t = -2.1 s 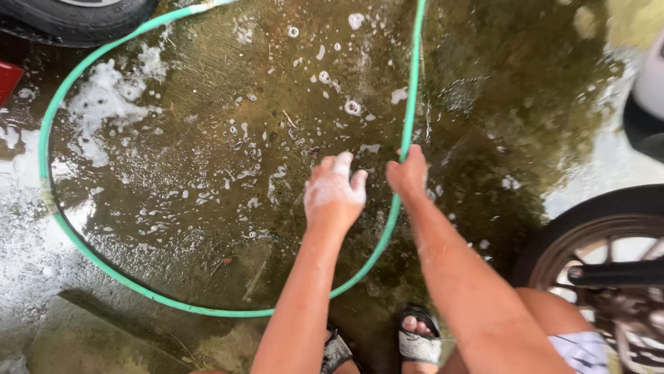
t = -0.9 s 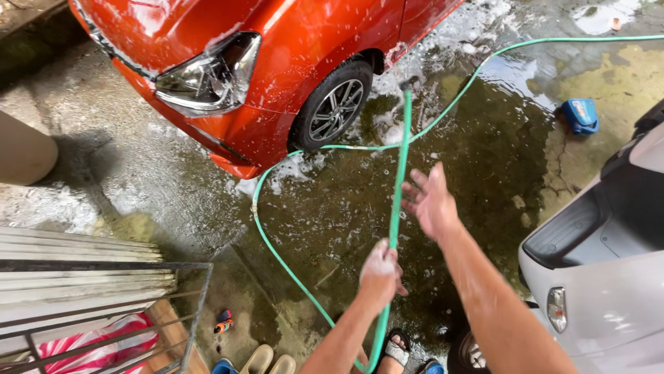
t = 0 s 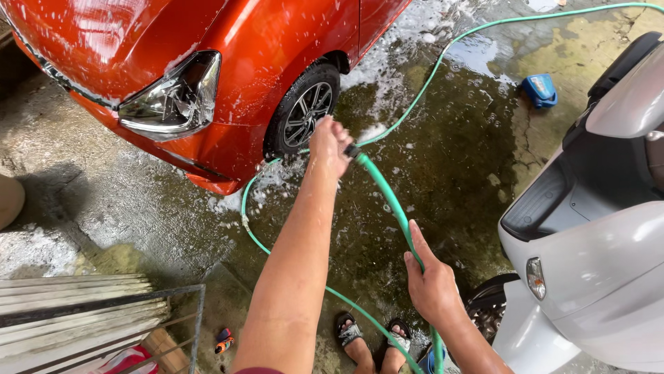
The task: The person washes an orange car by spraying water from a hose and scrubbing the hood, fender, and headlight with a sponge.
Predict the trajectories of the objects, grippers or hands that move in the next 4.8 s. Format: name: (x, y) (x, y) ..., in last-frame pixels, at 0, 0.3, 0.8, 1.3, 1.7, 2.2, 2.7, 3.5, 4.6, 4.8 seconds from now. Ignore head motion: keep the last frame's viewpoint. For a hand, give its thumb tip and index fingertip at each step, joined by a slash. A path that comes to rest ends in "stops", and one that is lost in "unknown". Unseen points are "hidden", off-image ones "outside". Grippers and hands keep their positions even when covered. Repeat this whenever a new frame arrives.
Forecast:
green garden hose: (389, 195) (368, 204) (331, 249) (336, 197) (383, 151) (432, 143) (417, 201) (411, 218) (447, 124) (435, 130)
left hand: (324, 122)/(340, 132) (328, 135)/(346, 145) (293, 182)/(331, 204) (336, 206)/(352, 215) (383, 161)/(397, 173) (434, 151)/(440, 168) (402, 192)/(391, 203) (393, 198)/(382, 211) (442, 116)/(414, 113) (434, 99)/(404, 95)
right hand: (406, 257)/(412, 222) (372, 238)/(377, 218) (317, 208)/(319, 209) (317, 172)/(323, 177) (359, 120)/(363, 128) (405, 101)/(410, 111) (384, 167)/(385, 179) (376, 180)/(385, 202) (424, 60)/(413, 92) (411, 50)/(397, 74)

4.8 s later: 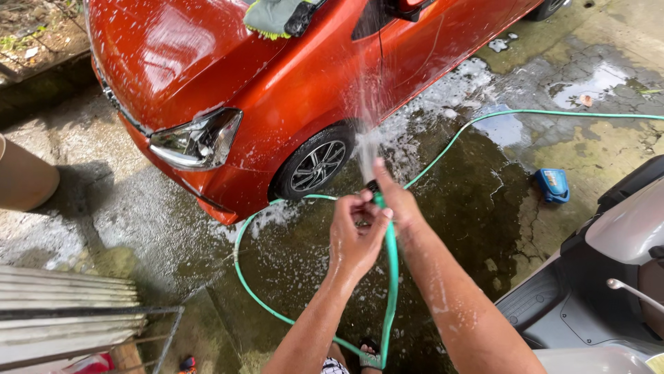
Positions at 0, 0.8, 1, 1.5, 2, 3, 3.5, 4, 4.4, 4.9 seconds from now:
green garden hose: (390, 237) (322, 135) (335, 113) (357, 43) (345, 17) (284, 63) (281, 83) (313, 113) (338, 120) (311, 132)
left hand: (388, 213)/(367, 200) (325, 139)/(309, 135) (337, 121)/(327, 119) (362, 48)/(352, 51) (348, 19)/(343, 24) (279, 43)/(277, 58) (262, 54)/(268, 61) (297, 62)/(307, 68) (327, 91)/(335, 101) (301, 101)/(307, 105)
right hand: (383, 161)/(368, 178) (323, 78)/(313, 113) (340, 52)/(329, 87) outside/(346, 27) outside (276, 12)/(272, 41) (277, 44)/(272, 72) (307, 68)/(300, 97) (333, 77)/(322, 98) (317, 72)/(301, 100)

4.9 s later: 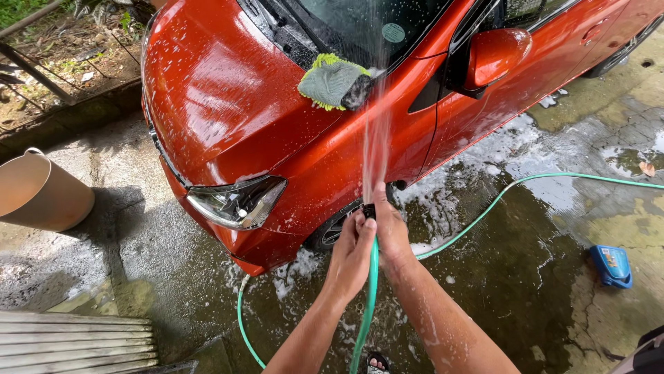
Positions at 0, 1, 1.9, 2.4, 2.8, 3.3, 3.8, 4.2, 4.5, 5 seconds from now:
green garden hose: (373, 255) (256, 315) (318, 125) (312, 111) (309, 106) (327, 101) (362, 91) (329, 105) (311, 112) (283, 130)
yellow-green and gray wash mitt sponge: (335, 83) (335, 83) (335, 83) (334, 108) (334, 104) (339, 104) (353, 103) (342, 97) (344, 111) (332, 136)
left hand: (368, 222)/(369, 216) (242, 289)/(254, 291) (322, 124)/(322, 128) (314, 111)/(315, 113) (309, 112)/(310, 110) (327, 106)/(330, 100) (361, 97)/(362, 90) (331, 108)/(330, 106) (310, 114)/(310, 116) (282, 131)/(283, 133)
right hand: (385, 185)/(364, 213) (247, 240)/(245, 265) (326, 127)/(323, 120) (334, 121)/(327, 107) (323, 119)/(330, 103) (320, 108)/(333, 96) (333, 112)/(350, 93) (318, 106)/(331, 89) (328, 118)/(334, 117) (316, 146)/(329, 133)

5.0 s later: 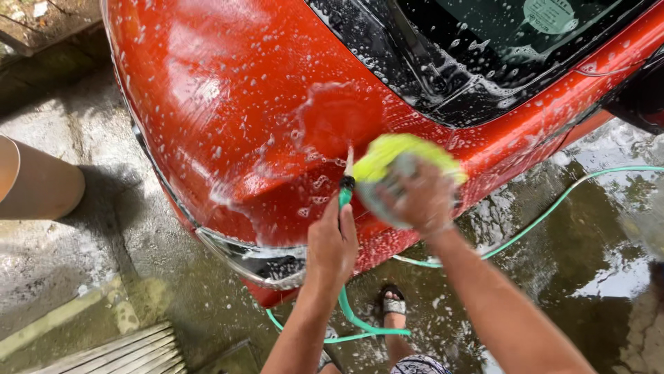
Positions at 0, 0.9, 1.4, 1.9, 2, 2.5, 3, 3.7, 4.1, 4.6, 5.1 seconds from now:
green garden hose: (344, 197) (399, 202) (411, 188) (404, 190) (400, 186) (379, 193) (357, 213) (420, 214) (491, 183) (552, 156) (505, 181)
yellow-green and gray wash mitt sponge: (405, 177) (445, 139) (398, 152) (409, 147) (427, 147) (416, 141) (411, 153) (414, 170) (564, 105) (601, 65) (539, 123)
left hand: (346, 205)/(344, 197) (400, 216)/(396, 200) (412, 196)/(405, 183) (406, 198)/(398, 186) (407, 198)/(398, 185) (384, 203)/(379, 193) (360, 223)/(357, 213) (423, 224)/(410, 199) (494, 193)/(489, 179) (555, 170)/(549, 163) (506, 194)/(503, 180)
right hand: (381, 192)/(398, 167) (500, 98)/(474, 133) (401, 182)/(381, 145) (386, 161)/(391, 128) (398, 166)/(406, 134) (401, 141)/(414, 113) (374, 154)/(403, 127) (363, 197)/(393, 153) (541, 95)/(603, 109) (548, 79)/(642, 61) (515, 119)/(574, 123)

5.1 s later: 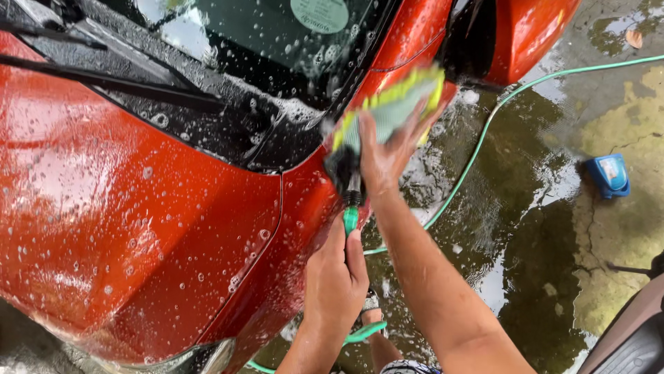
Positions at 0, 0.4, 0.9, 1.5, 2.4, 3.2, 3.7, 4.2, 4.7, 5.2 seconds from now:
green garden hose: (351, 218) (308, 265) (259, 348) (323, 311) (443, 188) (404, 213) (368, 252) (303, 336) outside (315, 344)
yellow-green and gray wash mitt sponge: (386, 119) (292, 240) (265, 295) (358, 219) (410, 124) (405, 171) (407, 122) (333, 195) (293, 277) (352, 231)
left hand: (354, 234)/(351, 215) (312, 280)/(305, 253) (263, 362)/(256, 331) (327, 327)/(318, 302) (453, 202)/(436, 177) (410, 223)/(397, 208) (379, 262)/(360, 245) (310, 351)/(298, 327) outside (318, 357)/(311, 335)
right hand: (363, 122)/(425, 103) (280, 253)/(291, 213) (242, 300)/(269, 268) (349, 214)/(379, 199) (381, 149)/(422, 111) (399, 167)/(414, 156) (369, 156)/(399, 111) (297, 223)/(325, 185) (276, 302)/(283, 271) (359, 232)/(379, 209)

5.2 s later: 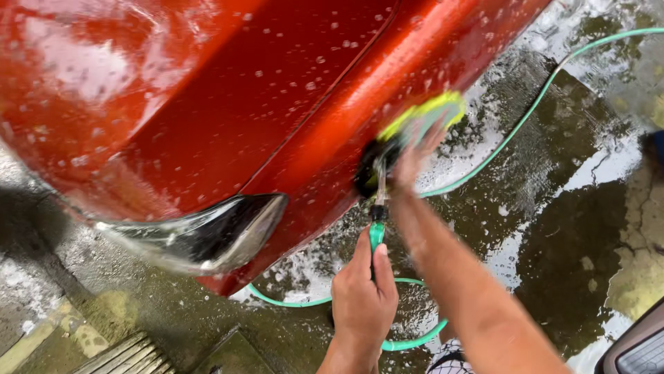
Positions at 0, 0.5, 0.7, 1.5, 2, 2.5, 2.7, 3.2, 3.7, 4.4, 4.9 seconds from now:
green garden hose: (377, 234) (488, 154) (512, 138) (539, 154) (600, 118) outside outside (583, 68) (517, 106) (464, 124) (469, 118)
yellow-green and gray wash mitt sponge: (410, 135) (441, 109) (490, 70) (425, 95) (460, 61) outside outside outside (483, 69) (466, 96) (473, 76)
left hand: (382, 249)/(372, 224) (501, 166)/(483, 147) (522, 148)/(502, 134) (548, 161)/(521, 136) (613, 130)/(573, 99) outside outside (599, 78)/(566, 64) (524, 112)/(506, 98) (469, 128)/(460, 124) (478, 123)/(465, 116)
right hand: (426, 130)/(446, 115) (422, 112)/(463, 85) (518, 24)/(532, 30) (385, 138)/(407, 86) (419, 84)/(469, 19) outside outside outside (467, 79)/(494, 53) (441, 112)/(461, 89) (448, 96)/(474, 66)

